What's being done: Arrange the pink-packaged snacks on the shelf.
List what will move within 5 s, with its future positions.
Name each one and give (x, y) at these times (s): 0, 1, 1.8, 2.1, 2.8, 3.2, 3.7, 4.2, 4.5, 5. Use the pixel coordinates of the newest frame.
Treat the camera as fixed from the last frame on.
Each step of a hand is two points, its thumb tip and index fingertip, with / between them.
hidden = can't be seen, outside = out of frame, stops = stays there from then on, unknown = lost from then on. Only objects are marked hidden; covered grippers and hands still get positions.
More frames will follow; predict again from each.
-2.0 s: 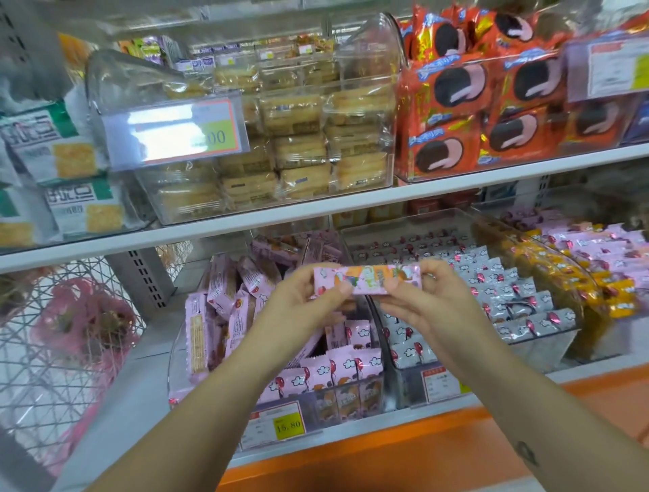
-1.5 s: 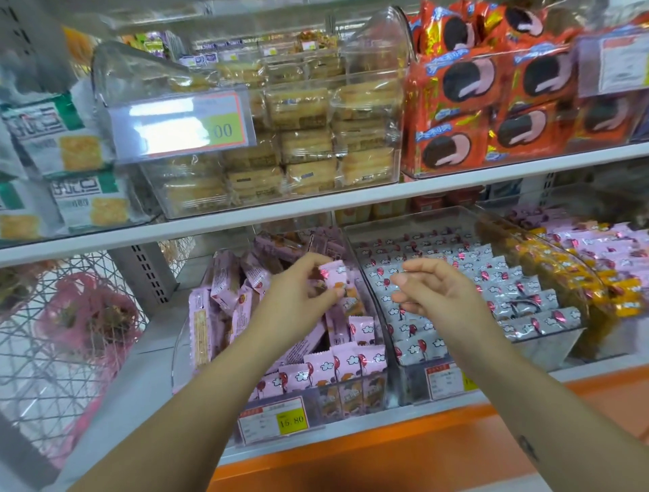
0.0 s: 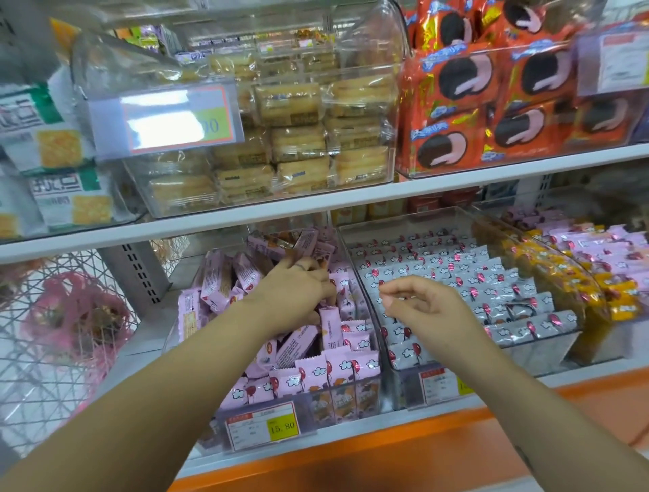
pink snack bar packet: (344, 295) (335, 291) (319, 260) (374, 265) (422, 265) (418, 266) (416, 267) (349, 264) (341, 291) (339, 290)
left hand: (325, 316)/(337, 298) (343, 287)/(331, 275) (301, 254)/(307, 240) (334, 266)/(340, 249) (336, 274)/(338, 275) (344, 275)/(335, 279) (341, 299)/(351, 292) (293, 348)/(305, 332) (300, 328)/(310, 319) (284, 335)/(297, 320)
right hand: (380, 296)/(375, 288) (382, 294)/(377, 286) (380, 289)/(378, 266) (393, 268)/(400, 252) (437, 254)/(444, 245) (434, 254)/(439, 251) (424, 261)/(435, 250) (349, 259)/(346, 233) (335, 282)/(331, 275) (341, 282)/(350, 299)

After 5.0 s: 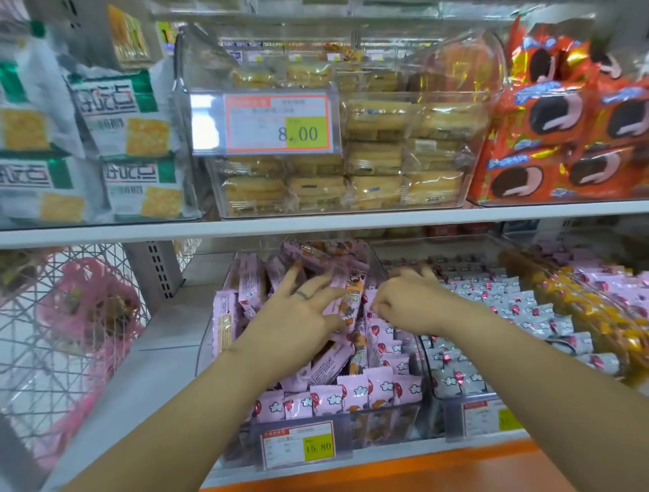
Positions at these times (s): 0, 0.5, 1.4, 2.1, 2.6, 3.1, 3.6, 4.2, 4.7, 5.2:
pink snack bar packet: hidden hidden hidden (408, 284) (459, 302) (451, 306) (444, 306) (380, 306) (310, 299) (389, 259)
pink snack bar packet: hidden hidden hidden hidden hidden hidden (357, 327) (301, 288) (252, 297) (227, 287)
left hand: (315, 348)/(330, 334) (315, 298)/(323, 269) (313, 311)/(312, 281) (372, 323)/(388, 275) (352, 317)/(350, 306) (349, 341)/(356, 320) (360, 316)/(374, 289) (282, 312)/(262, 323) (250, 322)/(239, 316) (234, 301)/(216, 299)
right hand: (378, 300)/(383, 318) (365, 315)/(329, 303) (337, 281)/(325, 262) (424, 263)/(428, 250) (484, 281)/(505, 268) (475, 284)/(480, 270) (462, 285)/(470, 265) (380, 297)/(386, 268) (303, 278)/(317, 261) (376, 254)/(383, 251)

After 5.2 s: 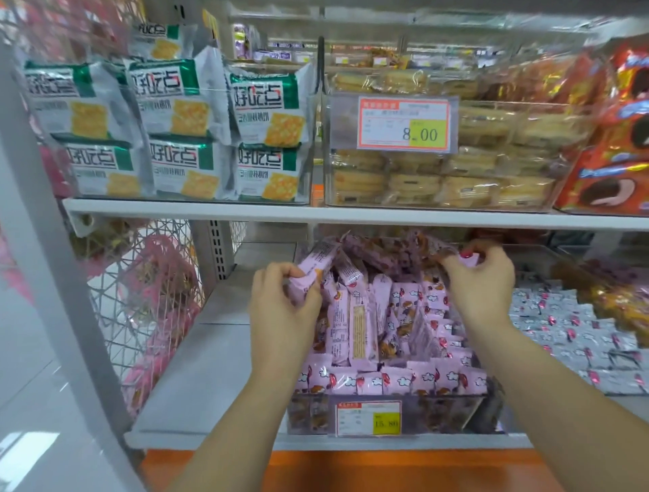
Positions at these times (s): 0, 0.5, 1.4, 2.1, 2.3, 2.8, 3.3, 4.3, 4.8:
pink snack bar packet: (451, 259) (413, 255) stops
pink snack bar packet: (312, 269) (296, 270) (426, 296) (508, 308) (513, 314) (511, 316) (511, 316) (504, 310) (505, 310)
pink snack bar packet: hidden hidden hidden hidden hidden hidden hidden (438, 343) (410, 337)
left hand: (315, 283)/(306, 277) (303, 281)/(288, 276) (417, 333)/(421, 313) (469, 376)/(432, 337) (453, 395)/(424, 338) (448, 397)/(423, 342) (437, 388)/(429, 344) (456, 343)/(438, 337) (420, 328)/(400, 315)
right hand: (444, 252)/(453, 249) (430, 267)/(431, 259) (445, 283)/(437, 260) (537, 301)/(536, 289) (543, 303)/(543, 292) (537, 304)/(545, 292) (535, 304)/(543, 291) (531, 302)/(541, 288) (534, 302)/(540, 285)

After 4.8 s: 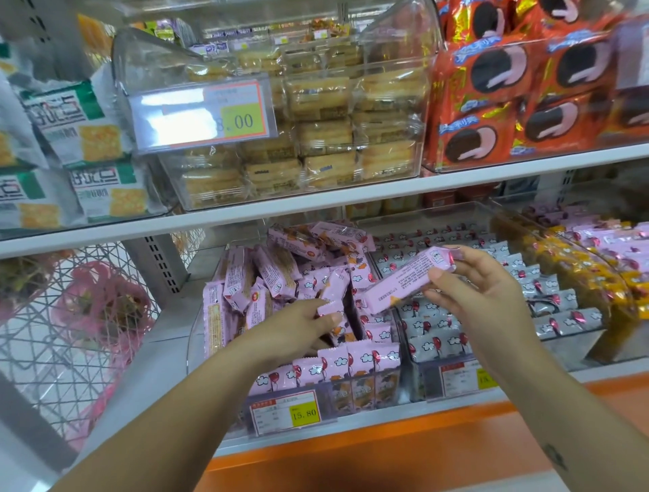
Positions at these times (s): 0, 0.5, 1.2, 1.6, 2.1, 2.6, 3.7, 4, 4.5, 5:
pink snack bar packet: (408, 280) (408, 277) (274, 349) (196, 304) (199, 296) (211, 297) (175, 286) (143, 294) (157, 294) (187, 280)
pink snack bar packet: (336, 321) (340, 318) (243, 306) (168, 299) (175, 297) (186, 294) (149, 286) (115, 296) (130, 296) (158, 277)
pink snack bar packet: hidden hidden hidden (273, 321) (317, 315) (324, 287) (280, 283) (229, 303) (237, 335) (253, 347)
left hand: (340, 311)/(330, 300) (344, 306)/(339, 293) (237, 283)/(255, 304) (210, 329)/(155, 251) (211, 312)/(160, 257) (224, 317)/(166, 254) (190, 299)/(126, 257) (154, 302)/(90, 264) (171, 309)/(105, 263) (203, 297)/(133, 238)
right hand: (431, 267)/(437, 249) (432, 265)/(438, 251) (277, 320)/(295, 298) (259, 312)/(271, 272) (306, 316)/(299, 300) (330, 308)/(317, 294) (287, 303)/(269, 285) (233, 330)/(219, 311) (270, 345)/(237, 346) (278, 306)/(273, 273)

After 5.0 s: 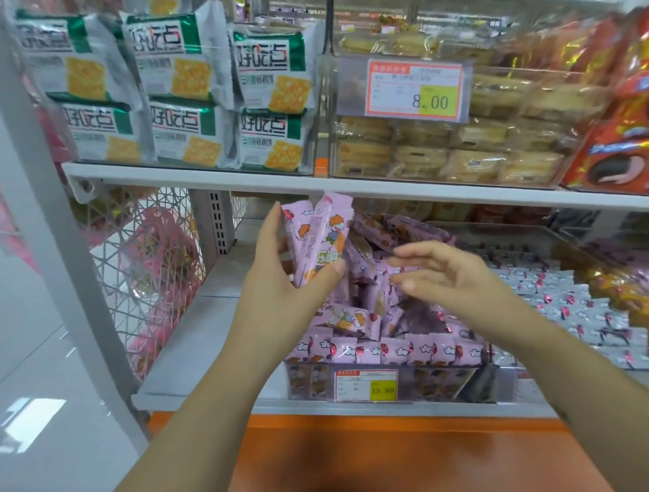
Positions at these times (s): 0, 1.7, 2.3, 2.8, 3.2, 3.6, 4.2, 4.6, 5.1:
pink snack bar packet: (324, 241) (555, 283) (558, 283) (560, 282) (544, 280) (538, 293) (547, 282) (537, 286) (541, 286)
pink snack bar packet: (299, 233) (544, 259) (546, 259) (550, 257) (533, 256) (516, 271) (529, 261) (520, 265) (525, 263)
pink snack bar packet: hidden hidden hidden (413, 308) (426, 264) (455, 282) (420, 300) (431, 328) (431, 328)
left hand: (342, 260)/(278, 192) (438, 374)/(412, 334) (421, 330)/(429, 321) (400, 303)/(429, 285) (398, 275)/(424, 241) (443, 314)/(457, 258) (436, 310)/(421, 286) (437, 306)/(423, 311) (446, 281)/(401, 287)
right hand: (394, 284)/(391, 252) (553, 277)/(532, 245) (559, 275)/(534, 241) (562, 274)/(538, 239) (532, 272)/(526, 244) (549, 280)/(521, 258) (571, 272)/(526, 249) (545, 275)/(533, 254) (544, 279)/(537, 255)

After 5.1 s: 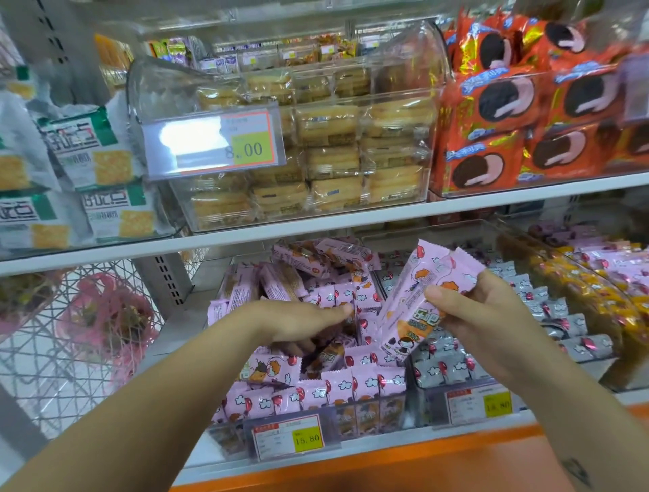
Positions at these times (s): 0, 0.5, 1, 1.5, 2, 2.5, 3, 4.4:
pink snack bar packet: (431, 304) (436, 301) (441, 297) (439, 293) (445, 320) (457, 308) (455, 312) (434, 318)
pink snack bar packet: (413, 282) (417, 280) (420, 274) (421, 274) (428, 281) (447, 270) (443, 274) (422, 280)
pink snack bar packet: (327, 358) (327, 361) (324, 341) (326, 294) (387, 289) (416, 295) (409, 302) (388, 306)
left hand: (358, 308)/(335, 315) (323, 352)/(312, 364) (332, 339)/(342, 339) (323, 299)/(324, 271) (390, 302)/(392, 278) (348, 321)/(355, 305) (339, 360)/(347, 335) (247, 265)/(257, 261)
right hand: (429, 298)/(426, 270) (442, 303)/(421, 261) (430, 289)/(428, 259) (437, 283)/(431, 259) (438, 309)/(415, 280) (457, 303)/(437, 266) (466, 315)/(434, 272) (411, 317)/(414, 276)

